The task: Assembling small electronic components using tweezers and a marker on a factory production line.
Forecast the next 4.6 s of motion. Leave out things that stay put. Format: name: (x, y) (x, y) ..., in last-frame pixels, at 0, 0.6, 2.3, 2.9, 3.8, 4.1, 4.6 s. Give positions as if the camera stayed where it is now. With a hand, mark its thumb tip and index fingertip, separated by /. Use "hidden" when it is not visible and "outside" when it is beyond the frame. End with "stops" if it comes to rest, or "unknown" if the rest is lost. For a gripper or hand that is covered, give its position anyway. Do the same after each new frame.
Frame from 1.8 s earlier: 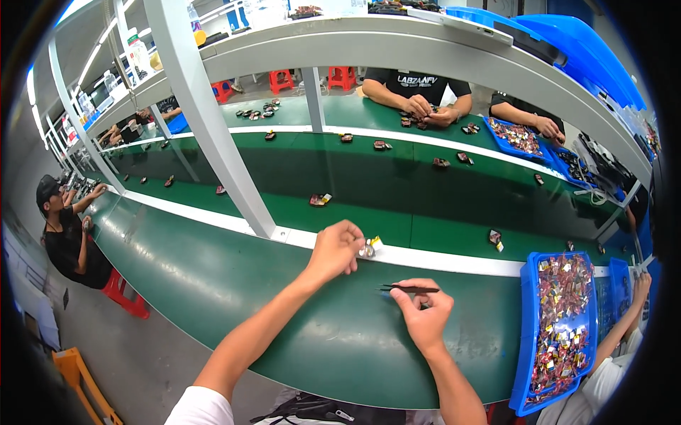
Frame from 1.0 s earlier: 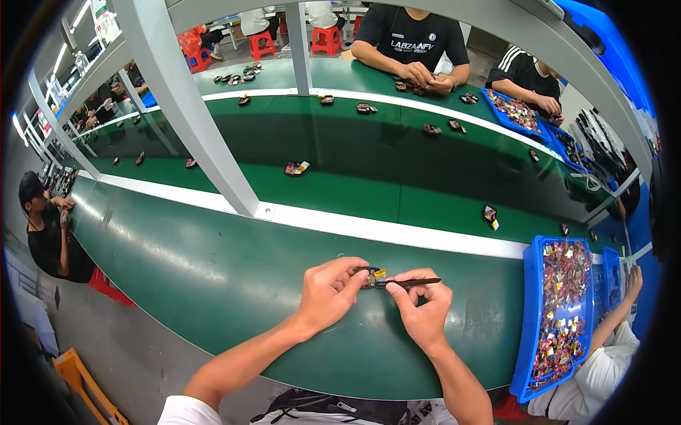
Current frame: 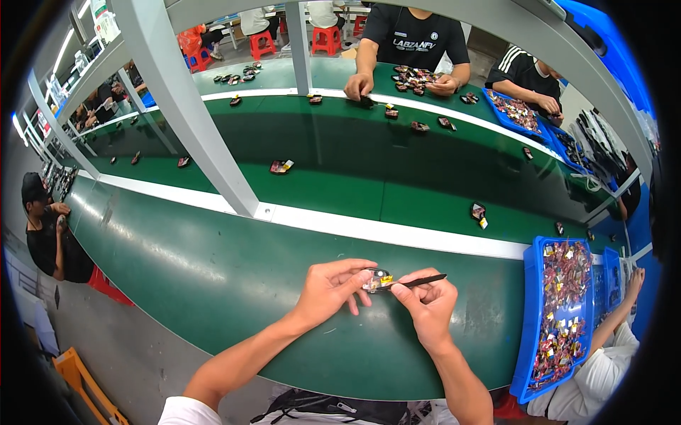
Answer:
black tweezers: (417, 282) (415, 293) (396, 309) (394, 308) (402, 300) stops
right hand: (396, 286)/(402, 280) (393, 290)/(401, 286) (380, 303)/(384, 304) (377, 302)/(378, 303) (381, 296)/(388, 295) stops

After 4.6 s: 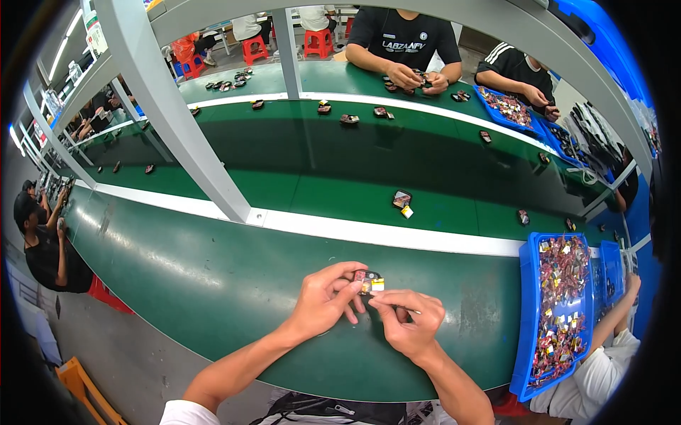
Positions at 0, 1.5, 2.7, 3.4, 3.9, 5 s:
black tweezers: (396, 306) (411, 277) (397, 304) (381, 317) (391, 295) (408, 283)
small black electronic module with battery: (368, 283) (377, 285) (368, 283) (362, 291) (296, 183) (275, 185)
small black electronic module with battery: (402, 201) (402, 201) (402, 201) (402, 201) (402, 201) (340, 238)
left hand: (360, 285)/(366, 268) (363, 290)/(371, 271) (360, 283)/(364, 269) (356, 288)/(355, 279) (299, 182)/(291, 179) (321, 216)/(317, 218)
right hand: (377, 299)/(380, 298) (395, 280)/(399, 274) (376, 299)/(383, 296) (369, 308)/(367, 310) (379, 292)/(386, 289) (391, 287)/(398, 281)

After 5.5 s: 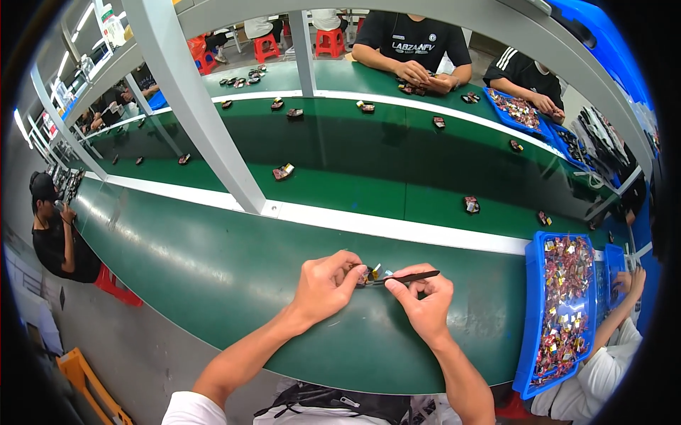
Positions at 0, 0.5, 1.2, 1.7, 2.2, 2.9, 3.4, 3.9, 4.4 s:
black tweezers: (408, 277) (409, 276) (419, 276) (414, 292) (419, 288) (402, 308) (405, 317) (402, 319) (396, 316)
small black electronic module with battery: (367, 275) (374, 278) (380, 276) (380, 271) (376, 274) (356, 286) (362, 290) (362, 290) (360, 284)
left hand: (360, 267)/(357, 263) (367, 274)/(365, 270) (368, 269)/(379, 262) (365, 270)/(377, 256) (364, 276)/(378, 262) (347, 287)/(364, 274) (351, 296)/(367, 283) (350, 294)/(366, 282) (350, 286)/(361, 274)
right hand: (390, 281)/(397, 276) (389, 280)/(395, 276) (399, 279)/(405, 273) (390, 287)/(396, 286) (395, 287)/(404, 283) (376, 304)/(384, 303) (380, 311)/(388, 312) stops

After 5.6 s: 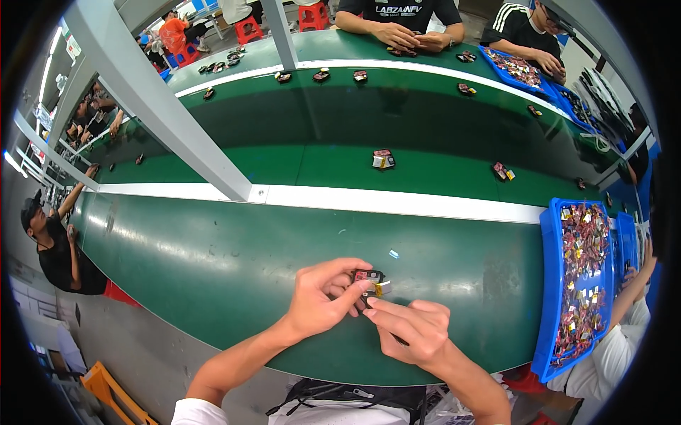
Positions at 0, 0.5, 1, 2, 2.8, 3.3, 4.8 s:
black tweezers: (389, 327) (391, 317) (407, 288) (397, 294) (417, 269) (420, 269) (421, 286)
small black electronic module with battery: (369, 284) (380, 292) (325, 170) (265, 158) stops
small black electronic module with battery: (383, 159) (383, 159) (383, 159) (348, 169) (365, 276) (367, 275) (376, 276)
left hand: (365, 284)/(369, 268) (365, 277)/(368, 267) (319, 163)/(316, 160) (342, 157)/(344, 154) (364, 261)/(371, 247) (368, 267)/(376, 253) (370, 268)/(381, 255)
right hand: (385, 312)/(374, 311) (381, 304)/(379, 306) (395, 285)/(402, 282) (385, 287)/(392, 286) (400, 273)/(407, 266) (400, 275)/(407, 269) (396, 284)/(404, 281)

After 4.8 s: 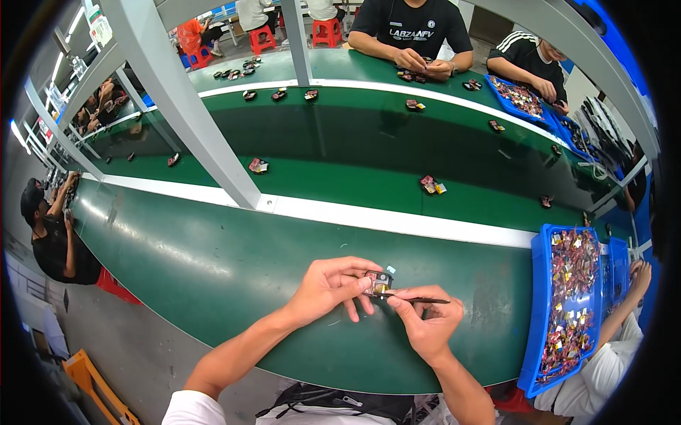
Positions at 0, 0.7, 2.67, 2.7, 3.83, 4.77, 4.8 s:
black tweezers: (416, 300) (417, 301) (408, 309) (408, 310) (396, 320) (408, 293) (408, 293)
small black electronic module with battery: (379, 284) (379, 284) (378, 284) (378, 285) (382, 288) (299, 139) (282, 164)
left hand: (369, 280)/(380, 269) (369, 281)/(380, 269) (368, 279)/(377, 268) (368, 279)/(377, 268) (372, 285)/(375, 274) (315, 151)/(305, 145) (325, 152)/(318, 145)
right hand: (393, 296)/(400, 294) (393, 297)/(401, 294) (387, 305)/(395, 299) (386, 305)/(395, 300) (387, 309)/(384, 310) (398, 289)/(404, 288) (398, 289)/(404, 288)

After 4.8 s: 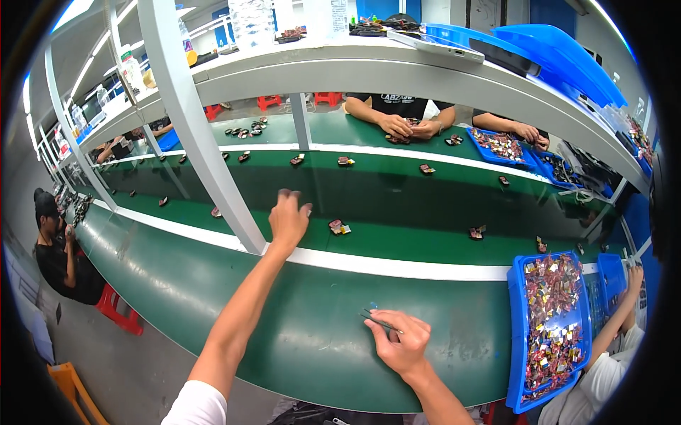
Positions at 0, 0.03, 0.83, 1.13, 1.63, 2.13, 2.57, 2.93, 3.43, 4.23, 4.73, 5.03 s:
black tweezers: (381, 323) (381, 323) (391, 318) (393, 314) (394, 315) (394, 314) (395, 321) (393, 324) (393, 323) (384, 331) (379, 336) (381, 324)
small black electronic module with battery: (287, 193) (274, 211) stops
small black electronic module with battery: (338, 227) (338, 227) (342, 268) (351, 305) (352, 307) (354, 307) (357, 310) (355, 306) (354, 305) (351, 306) (353, 310) (345, 251)
left hand: (307, 207)/(299, 201) (315, 208)/(309, 202) (334, 263)/(333, 259) (346, 302)/(350, 297) (351, 311)/(355, 302) (353, 313)/(358, 303) (354, 310)/(360, 306) (353, 311)/(359, 303) (351, 310)/(357, 301) (349, 311)/(355, 302) (353, 312)/(355, 306) (335, 249)/(337, 249)
right hand: (373, 320)/(377, 318) (372, 320)/(377, 318) (374, 319)/(380, 315) (376, 317)/(382, 312) (376, 318)/(382, 313) (378, 318)/(382, 313) (377, 323)/(383, 319) (376, 321)/(382, 320) (374, 322)/(380, 319) (368, 328)/(373, 326) (365, 331)/(366, 330) (369, 322)/(373, 318)

